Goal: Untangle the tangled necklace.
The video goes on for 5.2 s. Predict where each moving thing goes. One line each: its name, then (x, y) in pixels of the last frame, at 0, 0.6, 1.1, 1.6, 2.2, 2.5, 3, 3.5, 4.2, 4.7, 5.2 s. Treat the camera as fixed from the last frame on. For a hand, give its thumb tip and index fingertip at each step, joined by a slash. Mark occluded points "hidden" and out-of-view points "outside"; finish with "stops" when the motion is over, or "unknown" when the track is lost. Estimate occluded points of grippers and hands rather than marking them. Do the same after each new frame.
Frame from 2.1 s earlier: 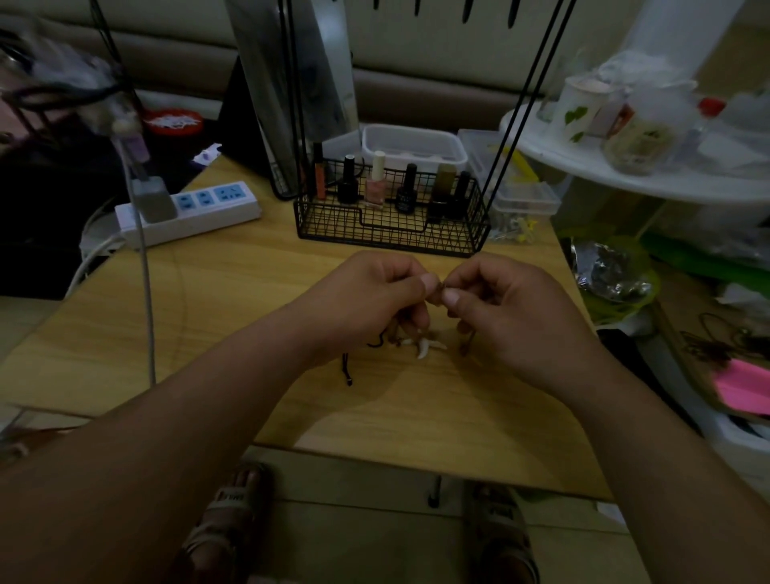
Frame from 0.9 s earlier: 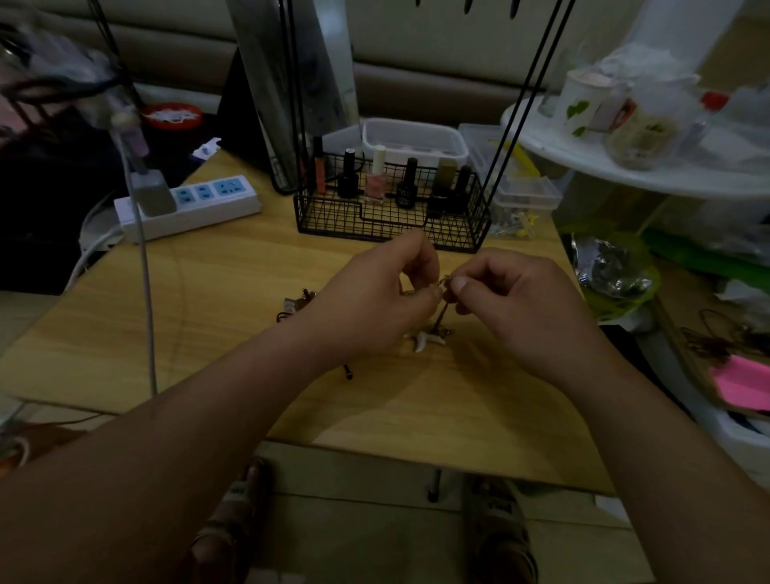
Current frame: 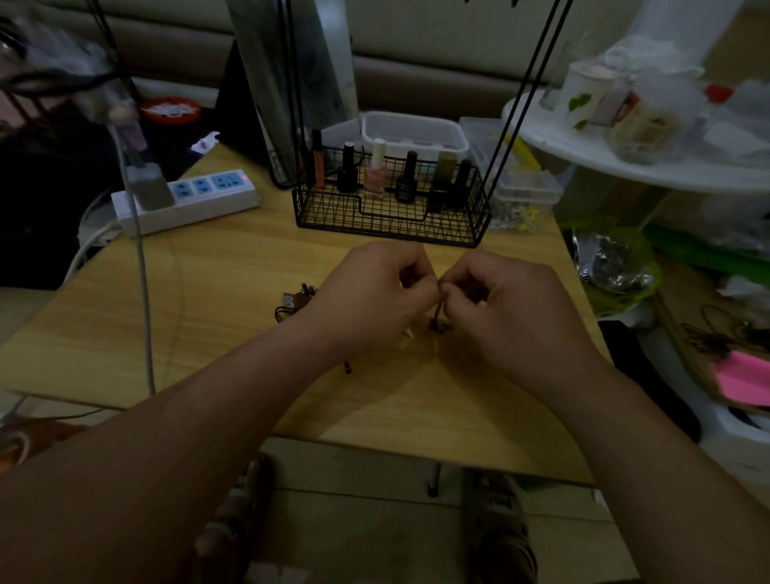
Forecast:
brown cord necklace with white starfish pendant: (437, 313) (435, 312) (439, 309) (439, 308) (439, 311) (443, 292) (438, 274) (451, 284) (440, 298) (424, 353) (438, 310)
left hand: (437, 283)/(434, 291) (442, 279)/(433, 285) (439, 280)/(433, 278) (441, 283)/(438, 279) (435, 286)/(429, 286) (430, 262)/(428, 267) (424, 269)/(418, 272) (434, 274)/(437, 277) (441, 278)/(441, 296) (453, 291)/(449, 313) (433, 289)/(438, 294)
right hand: (443, 286)/(440, 289) (447, 282)/(442, 277) (456, 272)/(452, 275) (454, 278)/(452, 277) (455, 280)/(451, 284) (476, 276)/(458, 280) (486, 259)/(472, 266) (496, 251)/(489, 249) (482, 257)/(469, 260) (483, 254)/(475, 261) (481, 258)/(480, 255)

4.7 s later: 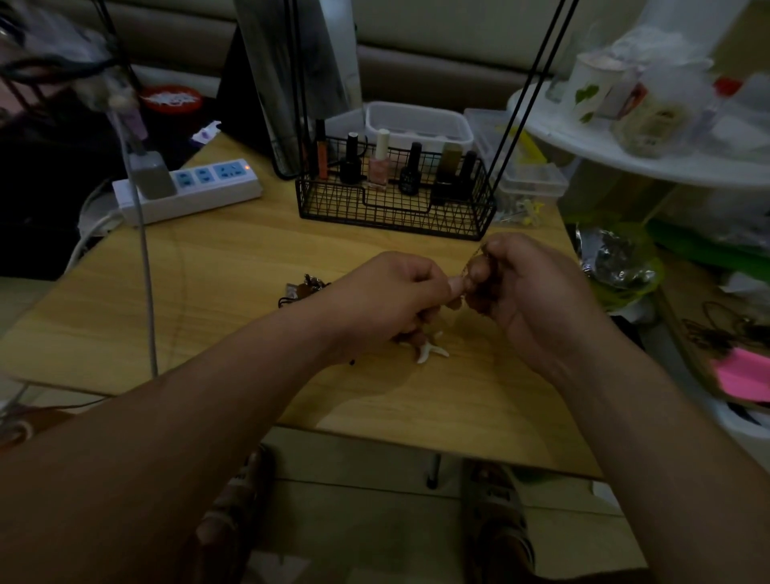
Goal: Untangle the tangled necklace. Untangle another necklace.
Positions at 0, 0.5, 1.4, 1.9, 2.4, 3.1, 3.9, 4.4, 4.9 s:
brown cord necklace with white starfish pendant: (427, 346) (442, 302) (421, 289) (423, 283) (434, 284) (455, 288) (397, 261) (409, 255) (393, 253)
left hand: (457, 283)/(453, 306) (437, 282)/(442, 287) (417, 263)/(444, 237) (419, 258)/(447, 235) (418, 261)/(445, 238) (425, 263)/(427, 281) (320, 225)/(335, 232) (319, 235)/(339, 238) (321, 264)/(330, 252)
right hand: (489, 246)/(480, 253) (486, 250)/(485, 247) (438, 291)/(429, 265) (438, 268)/(441, 246) (532, 209)/(513, 235) (562, 227)/(568, 244) (515, 230)/(501, 237) (505, 256)/(512, 263) (374, 308)/(375, 287)

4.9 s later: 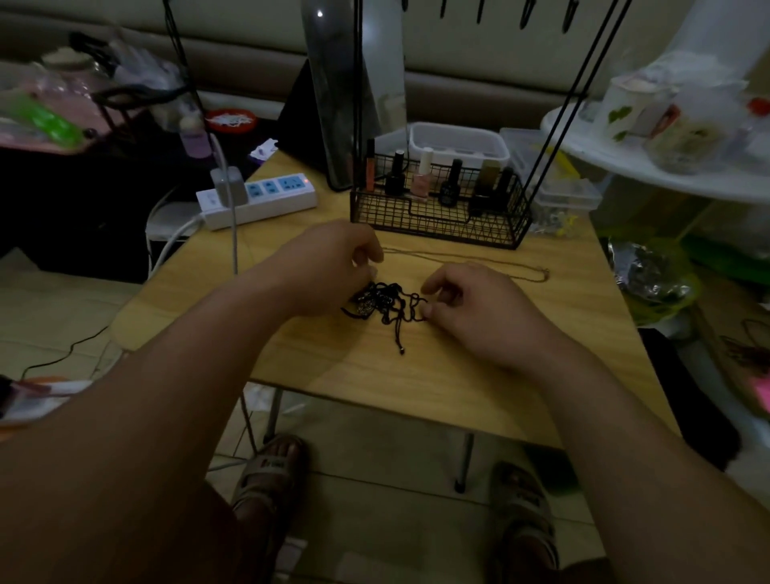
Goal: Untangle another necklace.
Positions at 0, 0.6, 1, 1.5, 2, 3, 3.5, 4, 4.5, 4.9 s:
tangled black cord necklaces: (386, 303) (396, 303) (411, 307) (420, 303) (435, 308) (431, 333) (428, 305) (424, 303) (438, 304) (436, 288)
metal chain necklace with dark red pendant: hidden hidden hidden (419, 269) (452, 245) (496, 243) (477, 245) (439, 278) (478, 258) (494, 285)
left hand: (376, 265)/(383, 255) (383, 297)/(394, 271) (395, 283)/(417, 269) (411, 222)/(420, 209) (441, 283)/(458, 256) (453, 308)/(453, 306) (440, 234)/(444, 244) (445, 228)/(446, 235) (442, 281)/(435, 284) (417, 253)/(411, 258)
right hand: (421, 305)/(422, 287) (419, 295)/(424, 300) (452, 286)/(448, 279) (423, 251)/(412, 261) (466, 209)/(453, 204) (535, 161)/(519, 153) (523, 195)/(510, 194) (433, 257)/(419, 256) (488, 219)/(481, 228) (490, 238)/(490, 261)

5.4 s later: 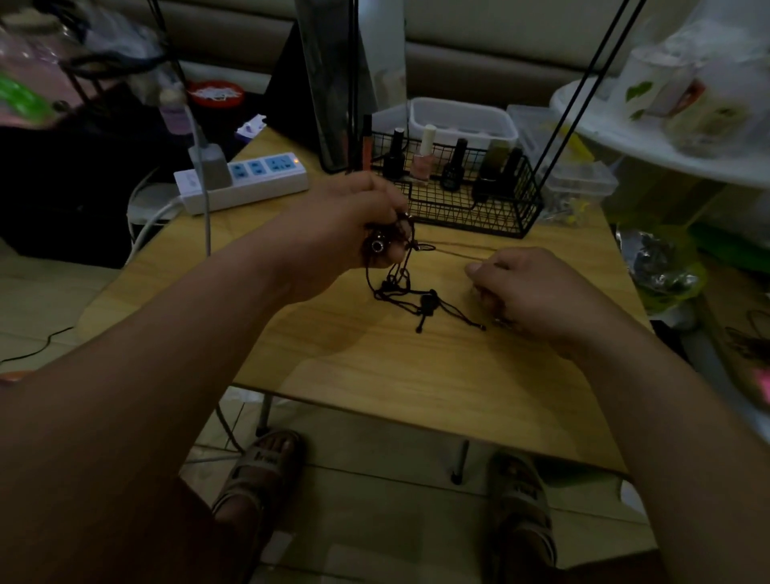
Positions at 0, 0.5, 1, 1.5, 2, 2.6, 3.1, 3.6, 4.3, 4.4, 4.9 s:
tangled black cord necklaces: (399, 279) (431, 313) (423, 314) (424, 312) (410, 301) (416, 313) stops
metal chain necklace with dark red pendant: (497, 320) (464, 267) (454, 270) (435, 285) (464, 257) (458, 264) (464, 289) (496, 291) (485, 290) (486, 294) (490, 306)
left hand: (387, 217)/(403, 211) (428, 291)/(441, 288) (438, 278)/(469, 240) (404, 289)/(406, 286) (421, 262)/(422, 260) (412, 194)/(405, 220) (467, 200)/(468, 229) (468, 236)/(482, 230) (477, 281)/(478, 286) (473, 281)/(478, 290) (484, 301)/(475, 301)
right hand: (467, 263)/(472, 292) (466, 232)/(467, 251) (460, 241)/(450, 259) (433, 282)/(436, 295) (481, 225)/(462, 238) (497, 231)/(487, 262) (472, 291)/(463, 278) (506, 278)/(497, 277) (492, 282)/(478, 301) (492, 285)/(477, 306) (496, 293)/(481, 313)

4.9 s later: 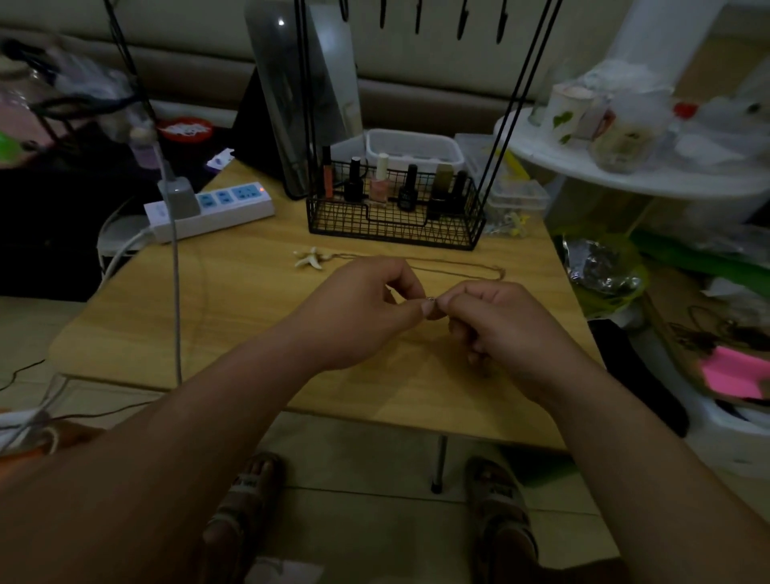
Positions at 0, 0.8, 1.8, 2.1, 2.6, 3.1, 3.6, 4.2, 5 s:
metal chain necklace with dark red pendant: (436, 308) (409, 277) (438, 273) (427, 271) (424, 275) (427, 281) (424, 278) (424, 268) (425, 275)
left hand: (430, 304)/(422, 305) (400, 267)/(398, 278) (430, 265)/(429, 266) (422, 262)/(422, 262) (415, 254)/(418, 270) (408, 253)/(414, 275) (421, 274)/(419, 277) (417, 259)/(419, 266) (420, 272)/(417, 273)
right hand: (440, 296)/(428, 315) (420, 273)/(413, 282) (446, 274)/(435, 284) (434, 263)/(424, 274) (444, 259)/(435, 269) (440, 256)/(434, 271) (434, 270)/(432, 280) stops

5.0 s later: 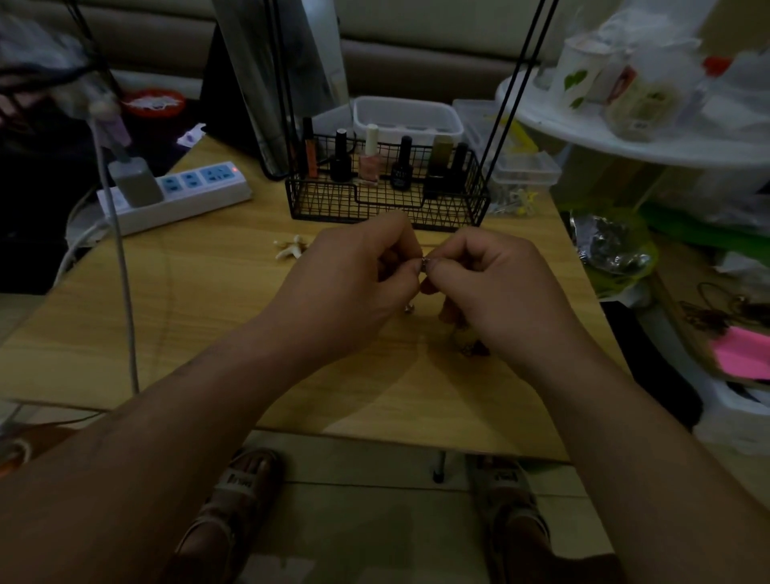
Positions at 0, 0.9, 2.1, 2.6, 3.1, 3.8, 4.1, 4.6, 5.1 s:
metal chain necklace with dark red pendant: (425, 270) (439, 276) (430, 305) (433, 300) (437, 299) (435, 302) (433, 281) (440, 290) (438, 293)
left hand: (418, 266)/(415, 267) (426, 265)/(428, 268) (419, 293)/(419, 285) (417, 289)/(418, 291) (423, 287)/(420, 278) (414, 272)/(416, 274) (413, 285)/(417, 270) (425, 283)/(424, 282) (423, 272)/(420, 271)
right hand: (428, 263)/(427, 273) (438, 263)/(439, 260) (431, 284)/(424, 294) (439, 279)/(426, 291) (438, 277)/(424, 283) (435, 278)/(420, 289) (441, 281)/(429, 277) (447, 283)/(425, 285) (443, 275)/(430, 289)

